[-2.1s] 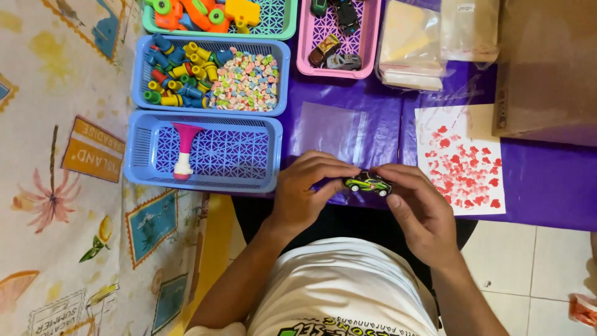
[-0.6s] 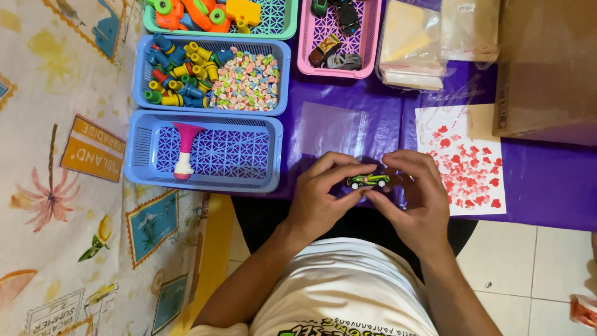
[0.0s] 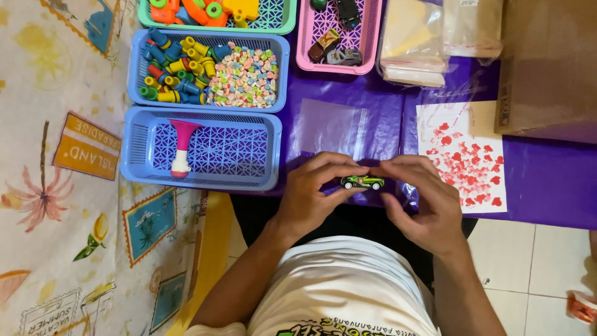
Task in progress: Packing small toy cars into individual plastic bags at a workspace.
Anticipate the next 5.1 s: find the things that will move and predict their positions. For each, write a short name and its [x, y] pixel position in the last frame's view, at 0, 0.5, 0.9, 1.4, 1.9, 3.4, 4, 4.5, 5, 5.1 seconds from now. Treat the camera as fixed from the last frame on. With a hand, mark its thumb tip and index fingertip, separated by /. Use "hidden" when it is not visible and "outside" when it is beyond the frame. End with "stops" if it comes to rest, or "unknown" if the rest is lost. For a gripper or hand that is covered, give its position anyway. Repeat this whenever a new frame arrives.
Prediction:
black and green toy car: [362, 181] [359, 182] [356, 173] [364, 186] [377, 185] [376, 181] [378, 179] [373, 171] [370, 185] [371, 184]
left hand: [363, 186]/[364, 167] [360, 186]/[362, 169] [359, 179]/[356, 156] [362, 171]/[364, 187] [372, 186]/[381, 170] [371, 187]/[351, 160] [370, 182]/[340, 160] [370, 181]/[370, 161] [372, 194]/[367, 175] [373, 194]/[369, 174]
right hand: [381, 189]/[381, 163] [372, 191]/[380, 159] [386, 184]/[380, 157] [375, 190]/[375, 175] [387, 190]/[392, 179] [386, 189]/[393, 174] [388, 185]/[395, 172] [370, 191]/[380, 155] [373, 197]/[386, 178] [374, 197]/[394, 168]

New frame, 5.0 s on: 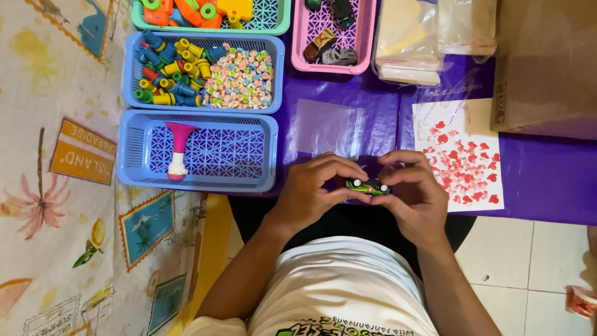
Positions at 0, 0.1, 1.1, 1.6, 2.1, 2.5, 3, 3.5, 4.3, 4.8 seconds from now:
black and green toy car: [368, 187] [368, 186] [361, 173] [382, 163] [393, 154] [350, 164] [334, 161] [372, 169] [381, 160] [370, 166]
small clear plastic bag: [327, 129] [327, 129] [327, 129] [327, 129] [326, 119] [316, 109] stops
left hand: [370, 196]/[365, 177] [371, 196]/[366, 176] [366, 187]/[358, 167] [353, 168]/[346, 148] [333, 151]/[329, 123] [315, 168]/[322, 129] [304, 187]/[310, 151] [304, 192]/[308, 155] [316, 190]/[299, 150] [375, 211]/[364, 138]
right hand: [371, 199]/[383, 179] [372, 198]/[391, 170] [369, 191]/[381, 164] [384, 173]/[389, 157] [394, 163]/[400, 143] [356, 175]/[350, 157] [339, 168]/[336, 156] [377, 180]/[376, 165] [384, 168]/[382, 155] [378, 172]/[373, 154]

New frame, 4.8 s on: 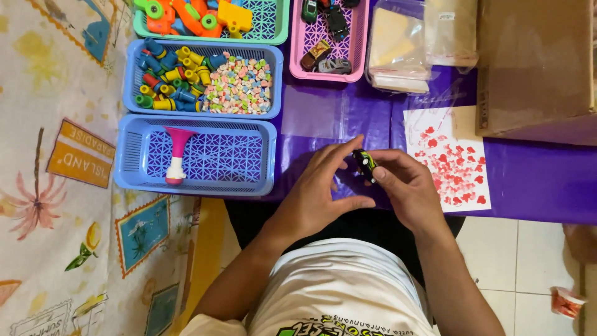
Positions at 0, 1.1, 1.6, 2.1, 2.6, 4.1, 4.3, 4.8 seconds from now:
black and green toy car: [365, 166] [363, 181] [358, 177] [358, 183] [371, 181] [358, 185] [361, 185] [366, 177]
left hand: [371, 207]/[360, 138] [356, 177]/[362, 174] [355, 177]/[359, 163] [352, 172]/[362, 168] [356, 181]/[367, 173] [348, 178]/[357, 171] [351, 179]/[358, 172] [356, 185]/[357, 161]
right hand: [373, 171]/[368, 155] [364, 185]/[365, 166] [368, 192]/[367, 167] [368, 187]/[369, 175] [361, 192]/[372, 167] [370, 189]/[369, 176] [377, 183]/[372, 170] [375, 185]/[374, 163]

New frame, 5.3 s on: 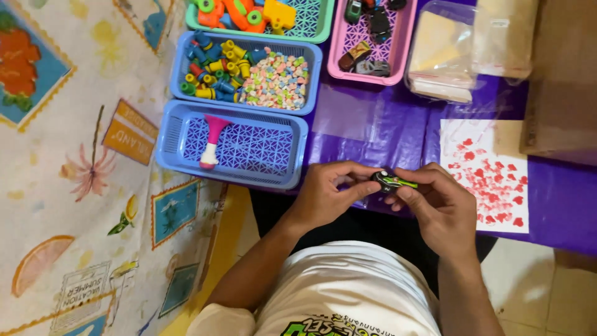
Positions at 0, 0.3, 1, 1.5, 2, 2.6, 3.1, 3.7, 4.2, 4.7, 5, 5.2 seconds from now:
black and green toy car: [391, 182] [364, 173] [359, 167] [378, 169] [383, 167] [386, 170] [385, 176] [385, 169] [389, 169] [399, 185] [390, 172] [389, 170]
left hand: [380, 186]/[378, 167] [353, 179]/[350, 162] [346, 164]/[352, 143] [363, 174]/[368, 155] [370, 175]/[377, 163] [375, 176]/[372, 149] [372, 175]/[372, 157] [379, 185]/[375, 147] [380, 183]/[370, 137] [395, 202]/[385, 175] [390, 188]/[385, 155] [387, 185]/[383, 159]
right hand: [398, 189]/[398, 170] [380, 177]/[370, 158] [371, 174]/[369, 151] [372, 178]/[380, 158] [386, 172]/[382, 147] [394, 182]/[402, 152] [402, 175]/[398, 164] [394, 183]/[399, 173] [396, 179]/[409, 155] [405, 174]/[406, 160] [401, 181]/[403, 154] [393, 179]/[401, 158]

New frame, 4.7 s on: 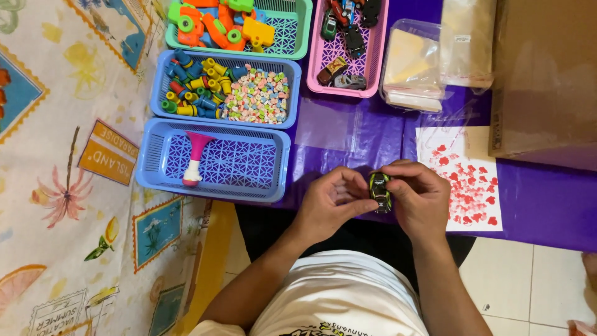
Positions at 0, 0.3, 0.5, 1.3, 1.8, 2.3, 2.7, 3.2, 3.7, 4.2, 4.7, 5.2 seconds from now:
black and green toy car: [380, 192] [371, 180] [369, 178] [372, 180] [382, 182] [382, 175] [383, 174] [409, 159] [391, 168] [394, 170] [384, 181] [386, 179]
small clear plastic bag: [327, 125] [327, 125] [327, 125] [327, 125] [327, 125] [327, 125] [327, 125] [327, 125] [331, 129] [344, 152] [350, 155] [351, 150]
left hand: [378, 209]/[367, 183] [372, 195]/[365, 164] [369, 193]/[363, 167] [367, 192]/[362, 170] [374, 196]/[369, 164] [366, 176]/[364, 164] [367, 175]/[365, 163] [347, 161]/[350, 150] [346, 136]/[337, 118] [356, 160]/[352, 153] [362, 173]/[362, 167] [361, 168]/[361, 164]
right hand: [385, 181]/[385, 167] [381, 188]/[381, 162] [374, 187]/[380, 166] [375, 186]/[382, 167] [373, 187]/[385, 152] [382, 183]/[392, 156] [384, 180]/[391, 158] [408, 164]/[422, 149] [397, 165]/[399, 139] [391, 177]/[402, 149] [378, 183]/[377, 167] [379, 182]/[380, 169]

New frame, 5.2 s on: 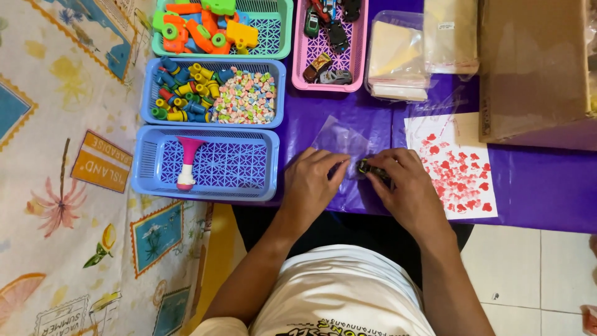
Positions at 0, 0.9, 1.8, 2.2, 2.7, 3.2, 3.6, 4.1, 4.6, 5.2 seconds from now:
black and green toy car: [373, 172] [363, 158] [353, 152] [349, 150] [344, 147] [344, 141] [341, 136] [336, 139] [335, 132] [346, 127]
small clear plastic bag: [338, 145] [338, 141] [341, 141] [330, 134] [331, 134] [334, 126] [342, 126] [335, 126] [334, 128] [343, 131]
left hand: [348, 163]/[348, 159] [351, 162]/[352, 155] [350, 159]/[353, 149] [345, 156]/[346, 148] [349, 162]/[345, 146] [343, 159]/[343, 146] [332, 151]/[340, 144] [334, 155]/[321, 123] [334, 162]/[317, 119] [343, 165]/[320, 116]
right hand: [366, 175]/[366, 162] [370, 169]/[367, 153] [358, 166]/[361, 156] [354, 166]/[357, 157] [352, 164]/[355, 150] [349, 164]/[346, 146] [354, 152]/[362, 137] [353, 162]/[347, 154] [340, 163]/[334, 143] [340, 168]/[346, 137]

